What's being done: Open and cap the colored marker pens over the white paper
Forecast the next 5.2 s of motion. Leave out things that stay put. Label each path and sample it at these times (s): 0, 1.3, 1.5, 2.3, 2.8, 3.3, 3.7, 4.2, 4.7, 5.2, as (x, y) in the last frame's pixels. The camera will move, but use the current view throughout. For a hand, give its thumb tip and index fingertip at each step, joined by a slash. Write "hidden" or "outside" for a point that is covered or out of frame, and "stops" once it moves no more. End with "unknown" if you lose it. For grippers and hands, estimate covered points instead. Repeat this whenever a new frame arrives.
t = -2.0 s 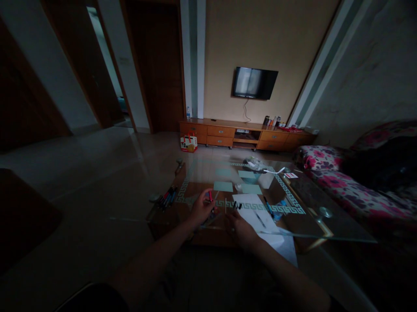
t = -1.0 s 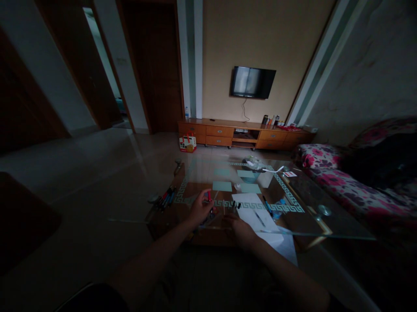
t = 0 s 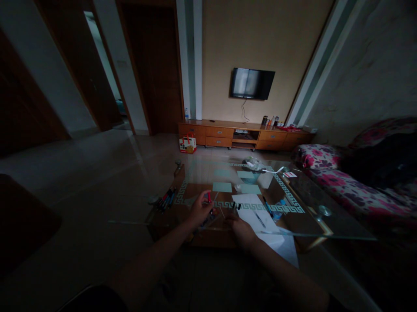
red pen barrel: (208, 198) (208, 199) (208, 199) (208, 199) (211, 200) (219, 211) (221, 217) (222, 217) stops
thin white pen refill: (222, 211) (222, 213) (222, 213) (223, 208) (232, 206) (229, 214) (229, 210) stops
left hand: (214, 202)/(211, 192) (214, 202)/(211, 192) (215, 202)/(211, 192) (214, 202)/(210, 191) (217, 205)/(214, 196) (224, 221)/(220, 215) (226, 226)/(222, 224) (226, 227)/(223, 226) (227, 227)/(221, 230) (227, 226)/(224, 230)
right hand: (233, 230)/(224, 227) (226, 228)/(223, 229) (223, 227)/(220, 230) (226, 219)/(225, 216) (231, 210)/(232, 207) (237, 206)/(238, 207) (240, 205)/(241, 204) (244, 203)/(243, 203) (233, 208)/(232, 211) (231, 210)/(231, 213)

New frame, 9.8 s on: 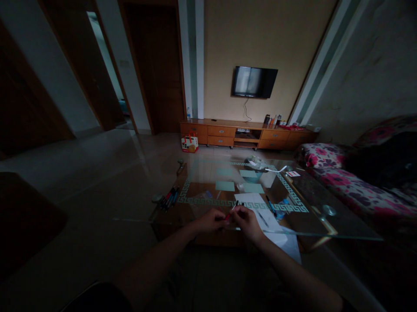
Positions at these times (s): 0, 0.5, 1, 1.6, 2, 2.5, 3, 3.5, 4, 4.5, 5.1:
red pen barrel: (227, 218) (227, 218) (227, 218) (227, 218) (227, 218) (226, 218) (224, 213) stops
thin white pen refill: (233, 208) (233, 208) (233, 208) (233, 208) (231, 208) (230, 208) (225, 202) (223, 199) stops
left hand: (232, 223)/(226, 229) (231, 223)/(226, 229) (231, 224)/(226, 229) (231, 224)/(226, 230) (232, 226)/(227, 228) (231, 229)/(230, 224) (230, 222)/(226, 217) (228, 218)/(226, 205) stops
right hand: (232, 212)/(231, 215) (232, 213)/(231, 216) (232, 212)/(231, 215) (232, 213)/(231, 215) (231, 213)/(229, 217) (229, 214)/(227, 216) (245, 201)/(243, 198) (246, 210)/(243, 201) (240, 215)/(236, 200) (240, 216)/(236, 201) (239, 212)/(234, 203)

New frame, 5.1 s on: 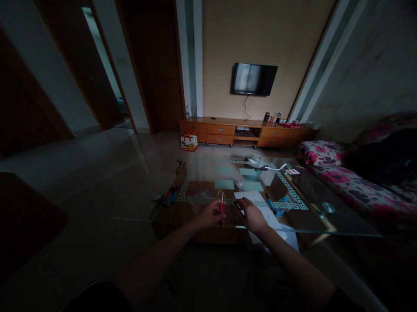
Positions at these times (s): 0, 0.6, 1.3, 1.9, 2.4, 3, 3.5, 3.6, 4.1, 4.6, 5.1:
red pen barrel: (222, 209) (221, 209) (222, 209) (221, 210) (222, 210) (223, 218) stops
thin white pen refill: (223, 197) (223, 197) (222, 198) (223, 198) (223, 199) (229, 208) stops
left hand: (228, 217)/(226, 206) (228, 217)/(226, 206) (227, 217)/(226, 206) (227, 217)/(226, 206) (227, 219)/(227, 208) (228, 228)/(230, 219) stops
right hand: (239, 210)/(234, 201) (233, 214)/(230, 209) (234, 213)/(231, 211) (234, 214)/(233, 216) (232, 211)/(231, 211) (234, 202)/(235, 199) (233, 202)/(234, 200) (233, 203)/(234, 200) (232, 206)/(233, 201) stops

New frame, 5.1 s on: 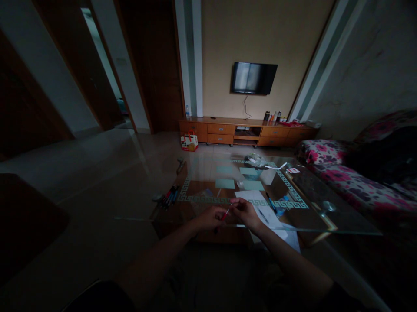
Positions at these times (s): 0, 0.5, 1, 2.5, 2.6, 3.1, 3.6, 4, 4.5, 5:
small black pen cap: hidden hidden (239, 200) (236, 200) (236, 201) (234, 202) (233, 204) (233, 204) (233, 204) (230, 208)
right hand: (230, 207)/(231, 202) (231, 207)/(231, 202) (241, 197)/(240, 194) (240, 198)/(237, 195) (239, 198)/(238, 194) (236, 201)/(236, 196) (236, 202)/(235, 197) (236, 202)/(236, 197) (235, 202)/(236, 198) (232, 206)/(233, 202)

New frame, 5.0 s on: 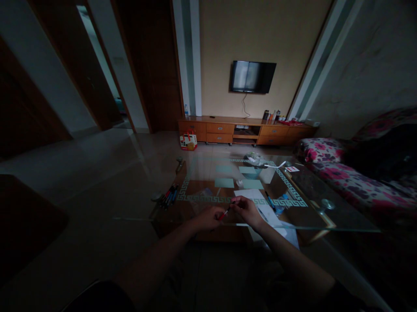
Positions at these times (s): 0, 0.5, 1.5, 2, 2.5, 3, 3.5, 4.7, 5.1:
left hand: (222, 225)/(227, 219) (223, 223)/(222, 222) (228, 217)/(224, 221) stops
right hand: (231, 205)/(232, 201) (229, 209)/(230, 207) (228, 214)/(230, 216) (230, 208)/(231, 212) (229, 212)/(231, 217) (228, 215)/(230, 215) (229, 212)/(230, 215) (233, 212)/(229, 205) (231, 209)/(229, 205)

